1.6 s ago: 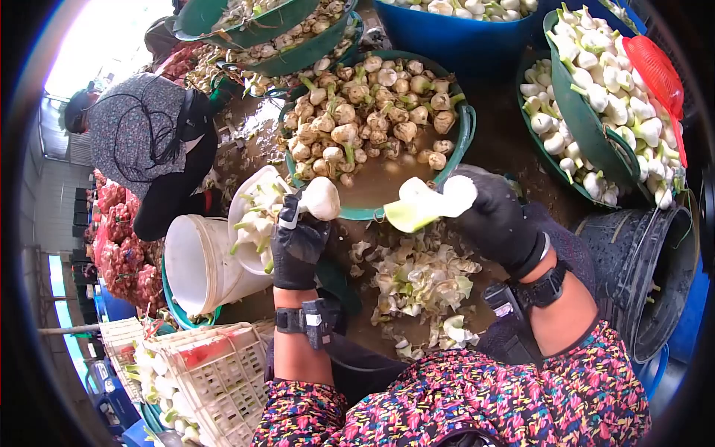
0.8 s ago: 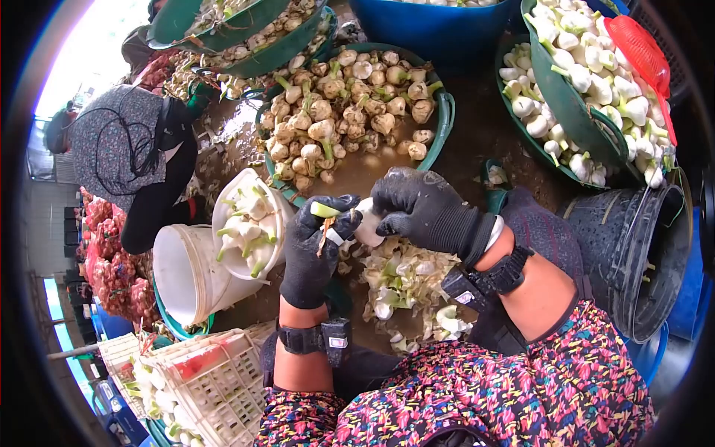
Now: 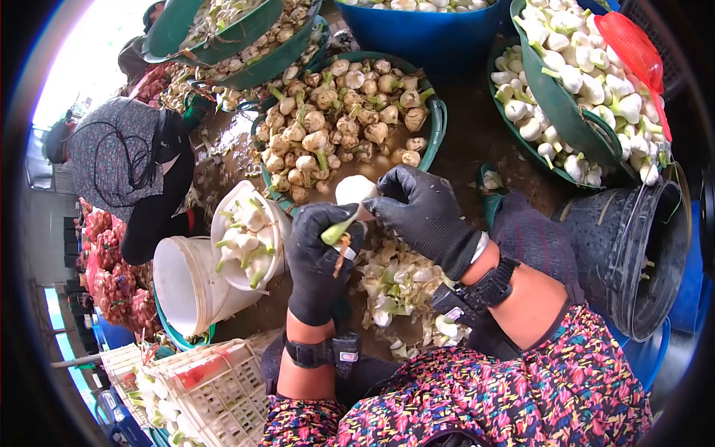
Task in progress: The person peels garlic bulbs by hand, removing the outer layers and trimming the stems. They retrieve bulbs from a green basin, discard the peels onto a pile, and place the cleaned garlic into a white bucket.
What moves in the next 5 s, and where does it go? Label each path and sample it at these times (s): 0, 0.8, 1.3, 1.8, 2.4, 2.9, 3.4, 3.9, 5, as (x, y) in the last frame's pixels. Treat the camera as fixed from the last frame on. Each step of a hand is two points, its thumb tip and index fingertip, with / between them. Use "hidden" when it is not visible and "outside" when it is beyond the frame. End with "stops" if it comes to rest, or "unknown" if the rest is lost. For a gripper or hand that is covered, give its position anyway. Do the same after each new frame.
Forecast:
garlic bulb with green stem: (355, 197) (311, 215) (242, 216) hidden hidden hidden hidden hidden hidden
garlic bulb with green stem: (410, 159) (410, 159) (410, 159) (412, 155) (403, 174) (347, 228) (365, 209) (364, 236) (364, 230)
left hand: (355, 228)/(346, 215) (270, 224)/(275, 210) (239, 229)/(231, 213) (416, 164)/(408, 146) (382, 194)/(377, 159) (321, 221)/(332, 208) (341, 234)/(349, 218) (336, 234)/(338, 215) (340, 227)/(339, 211)
right hand: (372, 203)/(383, 195) (396, 238)/(397, 234) (386, 238)/(386, 219) (447, 127)/(445, 121) (394, 168)/(399, 157) (353, 260)/(344, 207) (367, 224)/(361, 188) (366, 211)/(352, 224) (377, 235)/(374, 212)

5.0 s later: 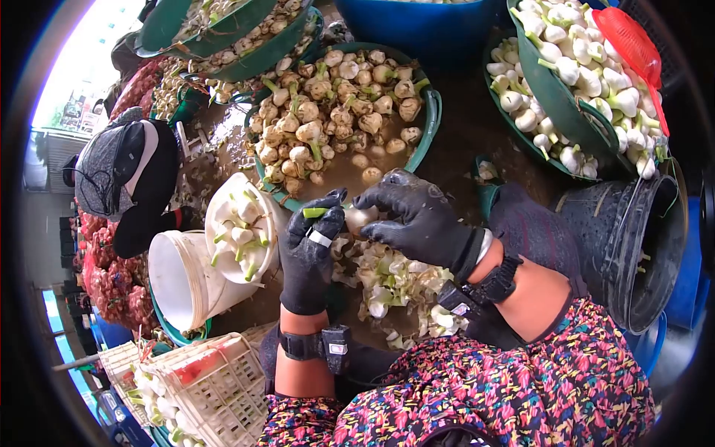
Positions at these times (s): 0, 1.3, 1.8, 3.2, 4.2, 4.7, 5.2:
garlic bulb with green stem: (359, 219) (336, 184) hidden hidden hidden hidden hidden
garlic bulb with green stem: (372, 175) (372, 175) (371, 177) (387, 215) (371, 196) (376, 227) (365, 225)
left hand: (334, 217)/(333, 201) (320, 194)/(299, 174) (372, 175)/(365, 161) (291, 205)/(300, 190) (341, 205)/(349, 188) (351, 226)/(349, 210) (342, 219)/(342, 197)
right hand: (372, 225)/(369, 201) (402, 242)/(397, 236) (405, 256)/(397, 248) (381, 218)/(372, 197) (368, 213)/(366, 170) (378, 193)/(360, 213) (366, 200)/(348, 202)

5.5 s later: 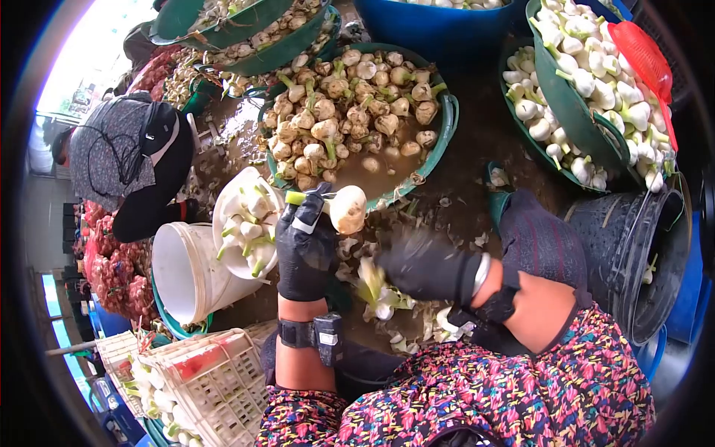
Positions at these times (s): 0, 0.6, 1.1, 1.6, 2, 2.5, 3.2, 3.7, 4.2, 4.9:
garlic bulb with green stem: (346, 209) (372, 216) (305, 199) (341, 196) (301, 216) (228, 248) hidden hidden hidden hidden
left hand: (324, 210)/(329, 188) (352, 212)/(349, 192) (271, 200)/(291, 183) (304, 203)/(323, 194) (279, 226)/(284, 210) (238, 264)/(237, 251) (232, 264)/(229, 261) (224, 225)/(221, 218) (234, 215)/(230, 213) (334, 226)/(336, 204)
right hand: (395, 276)/(380, 257) (397, 225)/(384, 204) (418, 238)/(416, 224) (389, 187)/(392, 176) (391, 258)/(391, 255) (384, 229)/(379, 217) (376, 243)/(373, 228) (375, 238)/(372, 221) (377, 242)/(375, 223) (403, 167)/(410, 159)

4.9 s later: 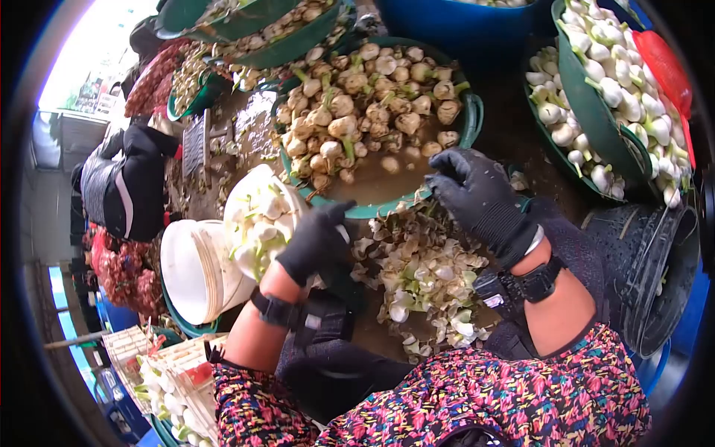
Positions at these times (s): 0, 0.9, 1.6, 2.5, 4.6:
garlic bulb with green stem: (331, 150) (338, 145) (386, 223) (407, 202) (367, 236)
left hand: (355, 234)/(357, 210) (343, 155)/(339, 142) (349, 227)/(355, 200) (364, 224)/(365, 200) (351, 231)/(351, 217)
right hand: (434, 179)/(441, 169) (427, 199)/(424, 173) (386, 259)/(388, 191) (405, 225)/(401, 187) (404, 229)/(392, 221)

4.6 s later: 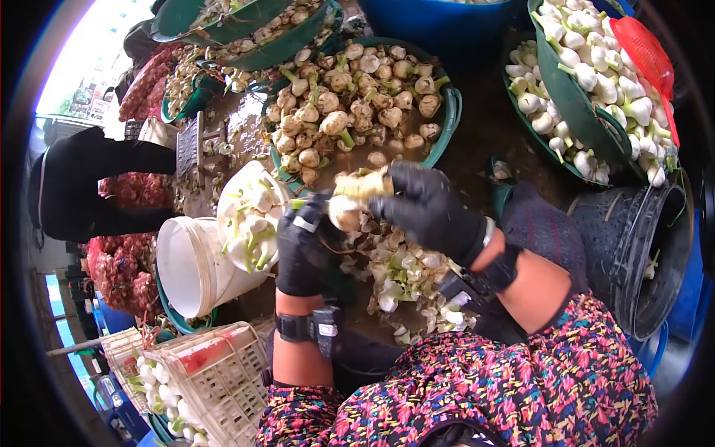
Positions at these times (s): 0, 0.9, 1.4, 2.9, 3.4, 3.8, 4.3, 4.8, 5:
garlic bulb with green stem: (345, 211) (244, 208) hidden hidden hidden hidden hidden hidden hidden
garlic bulb with green stem: hidden (360, 174) (360, 174) (379, 185) (383, 184) (391, 221) (390, 217) (347, 192) (363, 185)
left hand: (331, 209)/(332, 197) (249, 206)/(247, 200) (270, 208)/(273, 199) (365, 192)/(365, 182) (351, 201)/(354, 183) (361, 209)/(368, 190) (366, 211)/(369, 191) (325, 190)/(331, 179) (346, 202)/(348, 181)
right hand: (376, 200)/(365, 194) (384, 242)/(383, 225) (388, 244)/(388, 231) (381, 210)/(370, 166) (374, 200)/(374, 160) (387, 205)/(375, 198) (387, 192)/(372, 189) (401, 257)/(399, 233) (381, 215)/(386, 190)

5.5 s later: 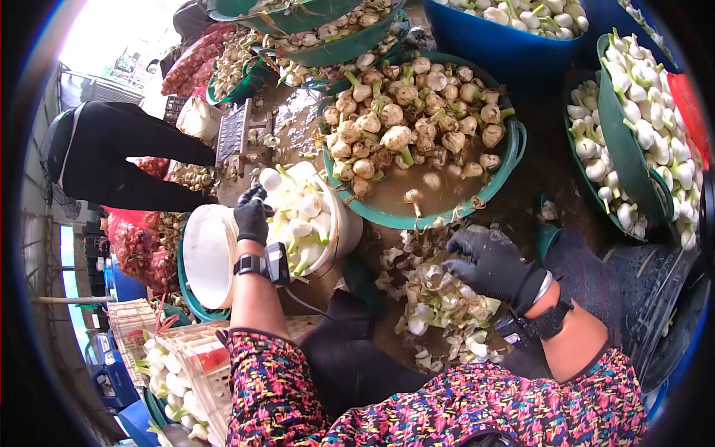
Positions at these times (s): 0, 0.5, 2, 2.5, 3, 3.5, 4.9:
garlic bulb with green stem: (413, 198) (413, 198) (451, 222) (455, 243) (449, 269) (419, 225) hidden
left hand: (268, 199)/(268, 189) (401, 224)/(405, 210) (436, 230)/(442, 215) (439, 238)/(447, 225) (448, 247)/(453, 220) (416, 239)/(422, 216) (378, 203)/(422, 191)
right hand: (450, 265)/(457, 249) (467, 218)/(475, 208) (463, 240)/(457, 210) (480, 219)/(458, 238) (470, 245)/(455, 263) (461, 259)/(455, 235) (447, 232)/(443, 215)

